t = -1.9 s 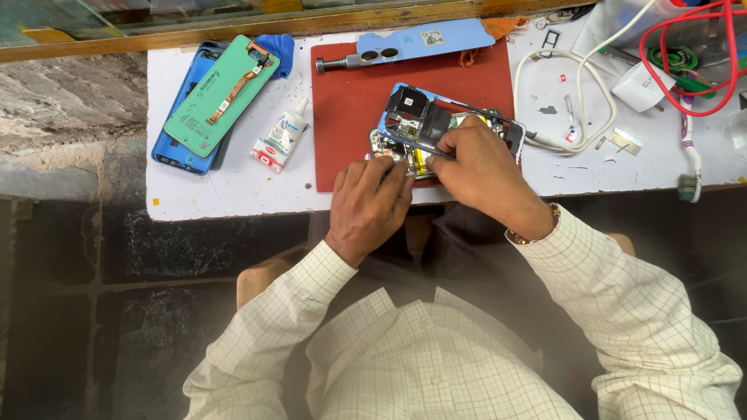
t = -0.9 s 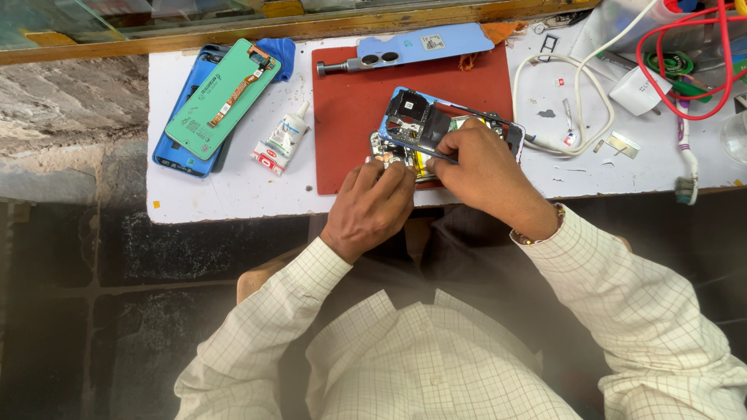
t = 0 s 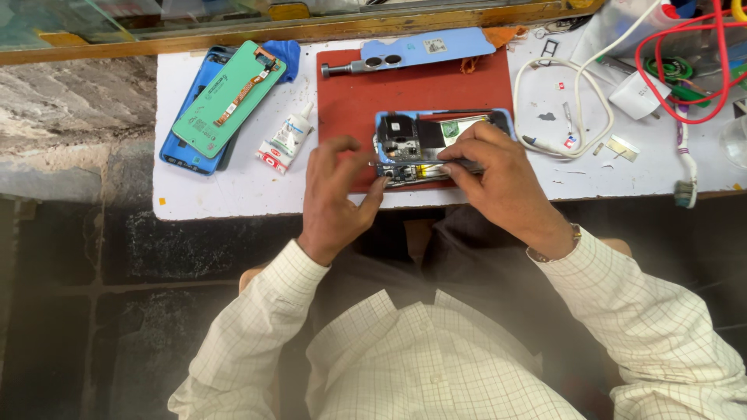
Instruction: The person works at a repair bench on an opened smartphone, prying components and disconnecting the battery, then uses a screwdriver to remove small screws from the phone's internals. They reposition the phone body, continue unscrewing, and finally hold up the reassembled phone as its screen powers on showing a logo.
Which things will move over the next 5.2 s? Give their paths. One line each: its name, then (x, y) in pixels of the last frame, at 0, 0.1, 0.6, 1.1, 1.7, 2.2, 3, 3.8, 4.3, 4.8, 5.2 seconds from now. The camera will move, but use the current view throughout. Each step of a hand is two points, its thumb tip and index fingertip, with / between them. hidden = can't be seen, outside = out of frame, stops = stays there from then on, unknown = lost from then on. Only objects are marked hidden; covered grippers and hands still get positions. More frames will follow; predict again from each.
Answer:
opened smartphone body: (439, 160) (437, 160) (437, 159) (440, 151) (438, 150) (443, 153) (442, 153) (442, 123) (420, 112) (423, 108) (433, 107)
light blue phone midframe: (444, 136) (445, 132) (445, 132) (440, 149) (438, 151) (443, 153) (442, 153) (442, 124) (420, 111) (423, 106) (433, 106)
left hand: (382, 183)/(373, 159) (387, 185)/(387, 177) (408, 195)/(405, 172) (398, 206)/(388, 190) (393, 193)/(383, 135) (391, 192)/(380, 139) (391, 196)/(380, 139) (395, 149)/(395, 120) (390, 123)/(391, 105) (413, 115)/(412, 96) (412, 114)/(410, 99)
right hand: (447, 170)/(444, 157) (447, 167)/(446, 155) (446, 169)/(445, 156) (454, 184)/(446, 172) (443, 189)/(438, 171) (484, 177)/(479, 118) (490, 176)/(484, 116) (506, 128)/(496, 109) (445, 124)/(446, 103) (434, 110)/(436, 103) (452, 113)/(456, 95)

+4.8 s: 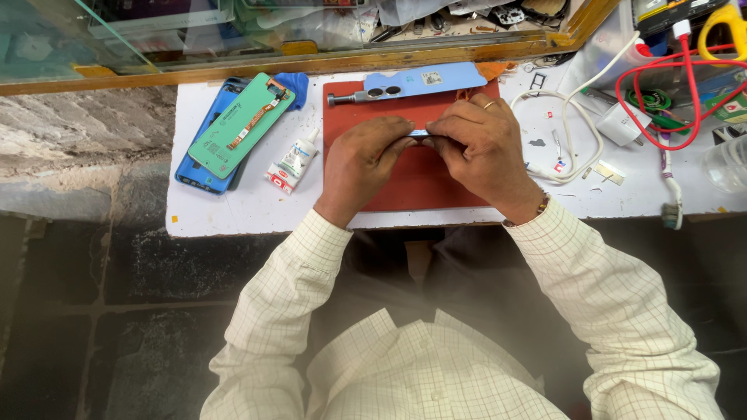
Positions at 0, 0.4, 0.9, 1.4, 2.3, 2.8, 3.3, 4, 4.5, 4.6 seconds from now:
opened smartphone body: (420, 136) (430, 135) (446, 138) (453, 146) (456, 155) (437, 166) (450, 162) (442, 160) (439, 166) (438, 168)
light blue phone midframe: (420, 134) (430, 134) (446, 136) (453, 146) (456, 157) (437, 166) (450, 162) (442, 156) (439, 163) (438, 165)
left hand: (411, 142)/(410, 126) (410, 142)/(408, 128) (409, 144)/(407, 132) (450, 162)/(458, 119) (434, 169)/(442, 148) (430, 187)/(454, 173) (419, 178)/(400, 133) (404, 146)/(407, 135) (405, 164)/(410, 152) (408, 167)/(411, 155)
right hand: (431, 138)/(432, 132) (447, 141)/(450, 125) (489, 144)/(494, 123) (490, 149)/(488, 133) (476, 163)/(484, 140) (506, 136)/(478, 136) (502, 161)/(484, 153) (457, 150)/(458, 140) (445, 166)/(446, 153) (440, 170)/(442, 156)

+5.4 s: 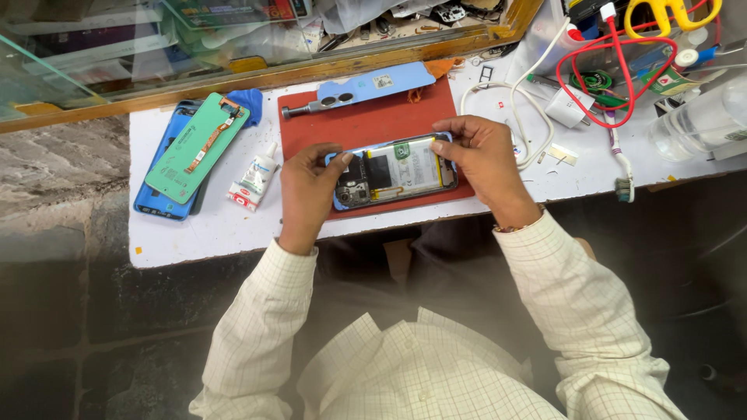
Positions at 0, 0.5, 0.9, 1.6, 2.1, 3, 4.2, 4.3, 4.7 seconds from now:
grey precision screwdriver: (310, 107) (310, 107) (310, 107) (310, 107) (310, 107) (310, 107) (310, 107) (304, 103) (358, 84)
left hand: (353, 156)/(345, 146) (361, 211)/(342, 150) (362, 208)/(342, 154) (366, 207)/(346, 153) (369, 200)/(341, 149) (340, 178)/(328, 154) (338, 178)/(328, 153) (337, 178)/(326, 153) (343, 167)/(321, 137)
right hand: (435, 144)/(433, 126) (433, 143)/(436, 125) (442, 151)/(437, 129) (449, 154)/(440, 137) (449, 152)/(440, 138) (435, 137)/(432, 117) (311, 106)/(306, 87) (308, 109)/(303, 96) (356, 85)/(358, 59)

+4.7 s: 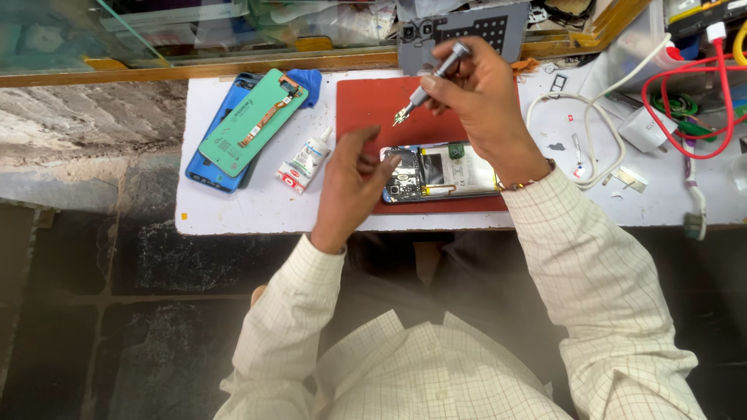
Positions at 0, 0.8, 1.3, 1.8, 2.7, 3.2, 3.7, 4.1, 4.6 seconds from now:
grey precision screwdriver: (432, 82) (445, 91) (442, 95) (432, 108) (447, 91) (432, 94) (429, 97) (428, 96) (435, 89)
left hand: (397, 163)/(379, 130) (425, 108)/(427, 105) (421, 105)/(426, 99) (409, 105)/(412, 113) (402, 101)/(412, 83) (411, 102)/(415, 104) (410, 106)/(417, 104) (409, 110)/(415, 104) (405, 111)/(406, 103)
right hand: (428, 82)/(434, 56) (460, 81)/(461, 74) (449, 95)/(455, 76) (426, 119)/(426, 101) (433, 111)/(432, 100) (412, 115)/(417, 106) (411, 117)/(418, 109) (416, 118)/(417, 111) (423, 107)/(422, 101)

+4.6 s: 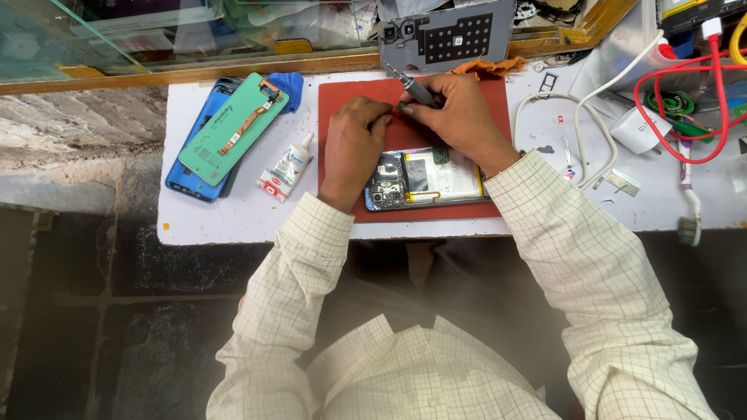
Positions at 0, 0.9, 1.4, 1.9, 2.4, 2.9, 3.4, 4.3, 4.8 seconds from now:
grey precision screwdriver: (418, 91) (411, 100) (409, 110) (421, 96) (429, 96) (432, 92) (440, 92) (490, 106) (542, 140)
small rectangular metal component: hidden hidden hidden hidden (416, 106) (417, 110) (427, 108) (436, 112) (436, 112)
left hand: (389, 114)/(389, 106) (389, 116)/(398, 105) (393, 122)/(395, 111) (382, 120)/(388, 107) (403, 118)/(403, 104) (405, 118)/(400, 111) (387, 113)/(376, 113) (372, 115)/(369, 114) (373, 110)/(363, 114)
right hand: (407, 109)/(407, 102) (399, 124)/(402, 109) (409, 123)/(408, 115) (410, 114)/(413, 106) (414, 121)/(420, 109) (422, 117)/(422, 95) (429, 115)/(429, 102) (477, 125)/(482, 108) (543, 151)/(537, 135)

